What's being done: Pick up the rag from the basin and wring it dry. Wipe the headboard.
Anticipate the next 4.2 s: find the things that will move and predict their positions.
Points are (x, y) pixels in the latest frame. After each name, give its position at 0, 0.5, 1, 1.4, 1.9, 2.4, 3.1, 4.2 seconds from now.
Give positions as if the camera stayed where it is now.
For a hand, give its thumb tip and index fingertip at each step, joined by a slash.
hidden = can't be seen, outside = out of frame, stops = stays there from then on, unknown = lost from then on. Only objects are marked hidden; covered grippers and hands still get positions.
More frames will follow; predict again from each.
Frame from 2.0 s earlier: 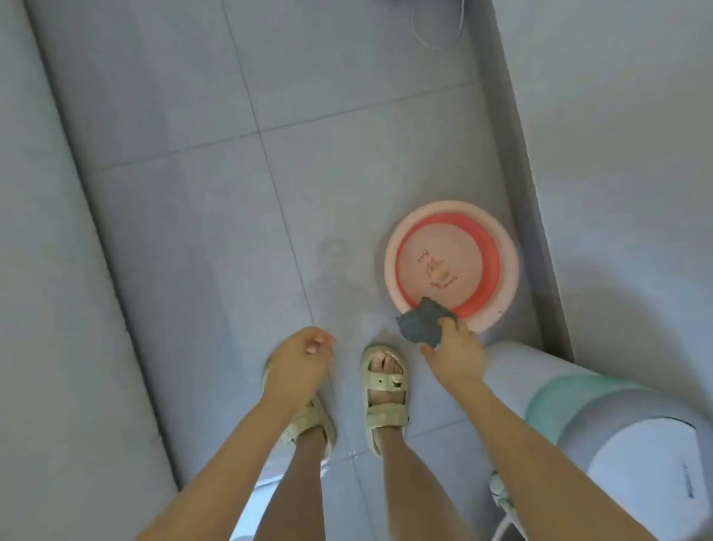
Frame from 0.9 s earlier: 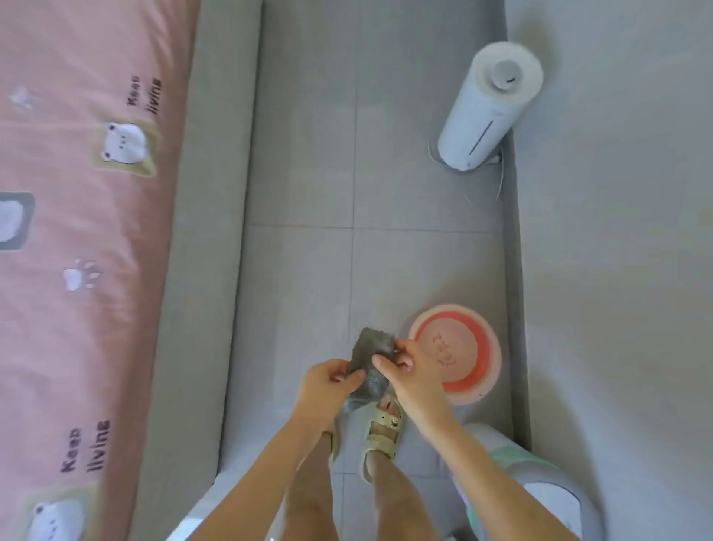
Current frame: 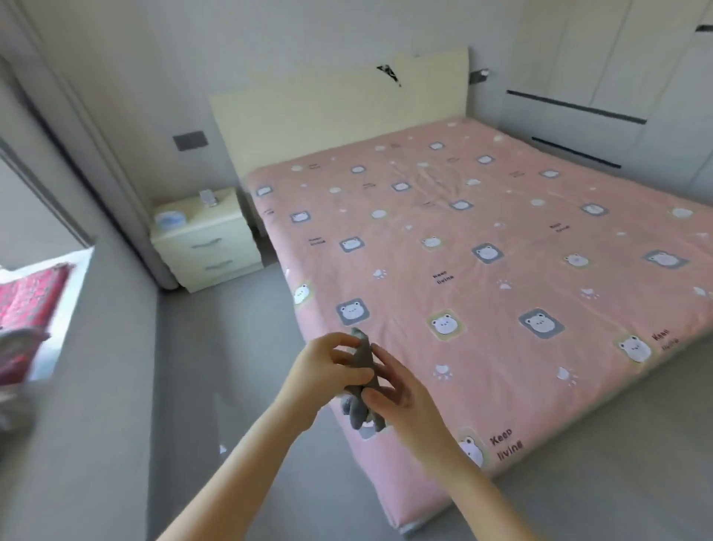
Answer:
dark gray rag: (362, 382) (216, 258) (176, 165) (179, 124) (209, 104) (227, 96) (216, 100) (232, 100)
left hand: (367, 375)/(368, 348) (207, 239)/(216, 230) (172, 145)/(174, 140) (177, 111)/(177, 110) (207, 90)/(209, 89) (204, 97)/(205, 98) (218, 106)/(216, 105) (218, 105)/(216, 105)
right hand: (365, 392)/(363, 344) (210, 238)/(210, 223) (177, 160)/(169, 150) (175, 114)/(180, 118) (211, 97)/(210, 95) (225, 91)/(225, 91) (216, 97)/(216, 97) (232, 99)/(229, 97)

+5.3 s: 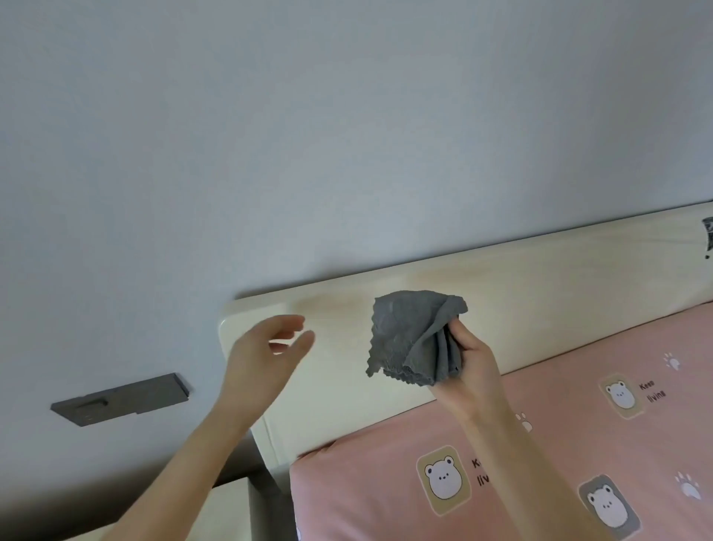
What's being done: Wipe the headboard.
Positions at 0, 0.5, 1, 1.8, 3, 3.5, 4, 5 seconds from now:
dark gray rag: (414, 336) (413, 331) (341, 288) (448, 263) (515, 247) (554, 242) (583, 236) (632, 228)
left hand: (310, 330)/(305, 318) (386, 316)/(392, 304) (305, 280)/(320, 274) (419, 288)/(415, 285) (409, 287)/(412, 285) (407, 291)/(412, 288) (508, 264)/(526, 249) (552, 262)/(569, 248)
right hand: (447, 313)/(419, 304) (424, 302)/(416, 294) (331, 307)/(342, 284) (450, 269)/(453, 267) (523, 260)/(520, 247) (554, 252)/(560, 237) (586, 258)/(585, 237) (638, 253)/(629, 228)

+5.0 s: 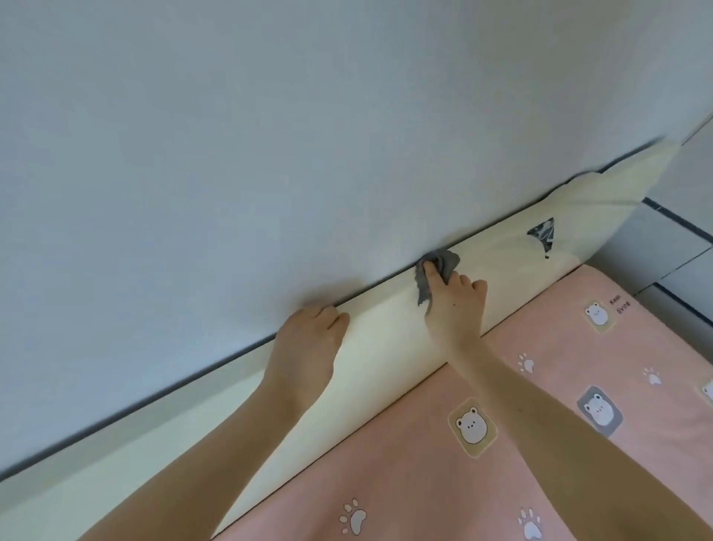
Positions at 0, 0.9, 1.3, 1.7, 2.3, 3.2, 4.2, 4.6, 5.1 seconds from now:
dark gray rag: (436, 271) (457, 262) (446, 266) (513, 229) (533, 219) (646, 234) (669, 255) (662, 246) (635, 251)
left hand: (312, 363)/(334, 337) (311, 367)/(333, 344) (377, 333)/(399, 319) (436, 283)/(444, 271) (469, 274)/(473, 259) (616, 238)/(588, 220) (618, 202)/(624, 202) (679, 222)/(669, 229) (639, 244)/(635, 227)
right hand: (444, 309)/(432, 272) (471, 273)/(467, 250) (451, 277)/(432, 267) (518, 247)/(502, 225) (542, 229)/(522, 212) (672, 215)/(652, 200) (684, 241)/(696, 237) (669, 211)/(648, 212) (627, 246)/(638, 204)

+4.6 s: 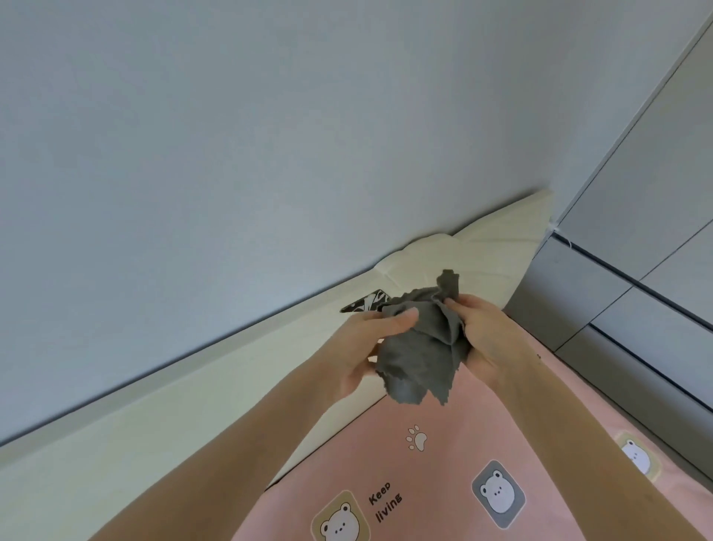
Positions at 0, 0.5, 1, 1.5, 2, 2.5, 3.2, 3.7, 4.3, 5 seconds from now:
dark gray rag: (421, 342) (396, 347) (342, 296) (405, 257) (391, 269) (433, 247) (462, 246) (476, 246) (461, 247) (377, 265)
left hand: (417, 319)/(419, 325) (400, 338)/(406, 316) (314, 287)/(326, 284) (341, 278)/(355, 276) (374, 276)/(382, 276) (374, 268)/(382, 266) (425, 246)/(420, 240) (463, 259)/(459, 254) (450, 255)/(450, 244) (369, 249)/(380, 244)
right hand: (437, 298)/(421, 297) (389, 341)/(396, 292) (329, 295)/(331, 298) (416, 256)/(410, 254) (385, 285)/(378, 275) (448, 247)/(438, 242) (482, 235)/(465, 223) (486, 241)/(475, 224) (483, 233)/(466, 225) (372, 285)/(363, 279)

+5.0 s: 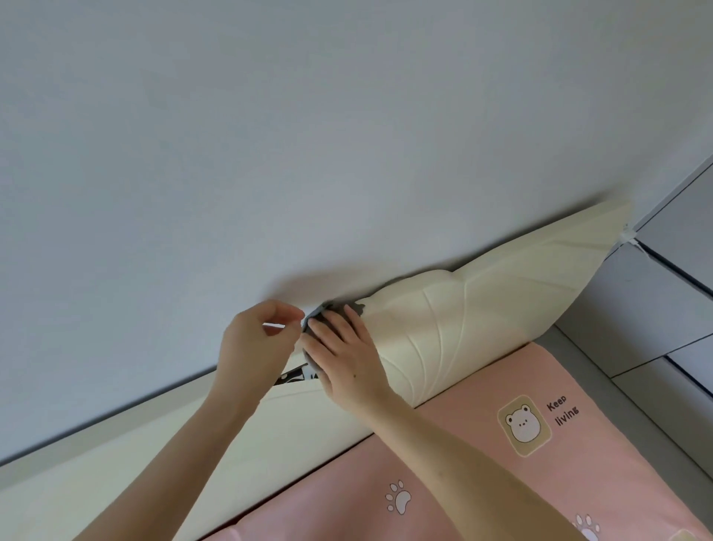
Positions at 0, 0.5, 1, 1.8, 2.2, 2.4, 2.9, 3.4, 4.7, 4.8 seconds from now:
dark gray rag: (329, 319) (434, 274) (473, 267) (574, 223) (615, 201) (631, 210) (666, 242) (577, 305) outside outside
left hand: (293, 317)/(307, 313) (331, 320)/(345, 318) (437, 302)/(448, 302) (506, 267)/(512, 266) (555, 248)/(545, 241) (554, 251)/(547, 239) (555, 251)/(547, 243) (567, 286)/(555, 288) outside outside
right hand: (316, 349)/(306, 339) (434, 294)/(422, 280) (485, 283)/(464, 271) (579, 233)/(563, 227) (619, 220)/(607, 205) (640, 218)/(627, 209) (699, 234)/(668, 224) (590, 273)/(556, 275) outside outside

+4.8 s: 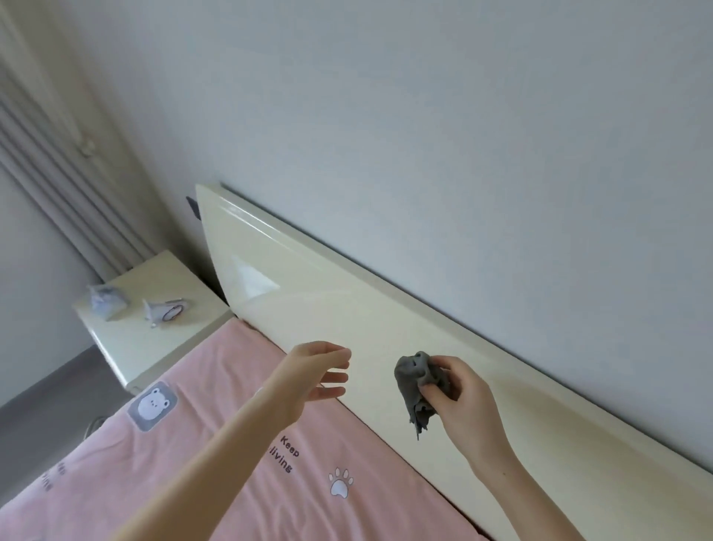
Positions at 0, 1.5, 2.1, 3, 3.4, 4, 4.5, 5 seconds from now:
dark gray rag: (420, 387) (235, 258) (209, 207) (228, 291) (228, 217) (264, 252) (282, 244) (236, 224)
left hand: (350, 353)/(352, 358) (176, 274)/(180, 271) (170, 232)/(176, 230) (176, 286)/(179, 283) (194, 261)/(203, 255) (217, 266)/(228, 237) (229, 281)/(236, 246) (208, 284)/(216, 273)
right hand: (424, 380)/(418, 365) (246, 258)/(253, 267) (213, 208)/(209, 206) (229, 296)/(232, 292) (227, 220)/(228, 213) (262, 257)/(262, 248) (283, 247)/(281, 236) (237, 226)/(235, 220)

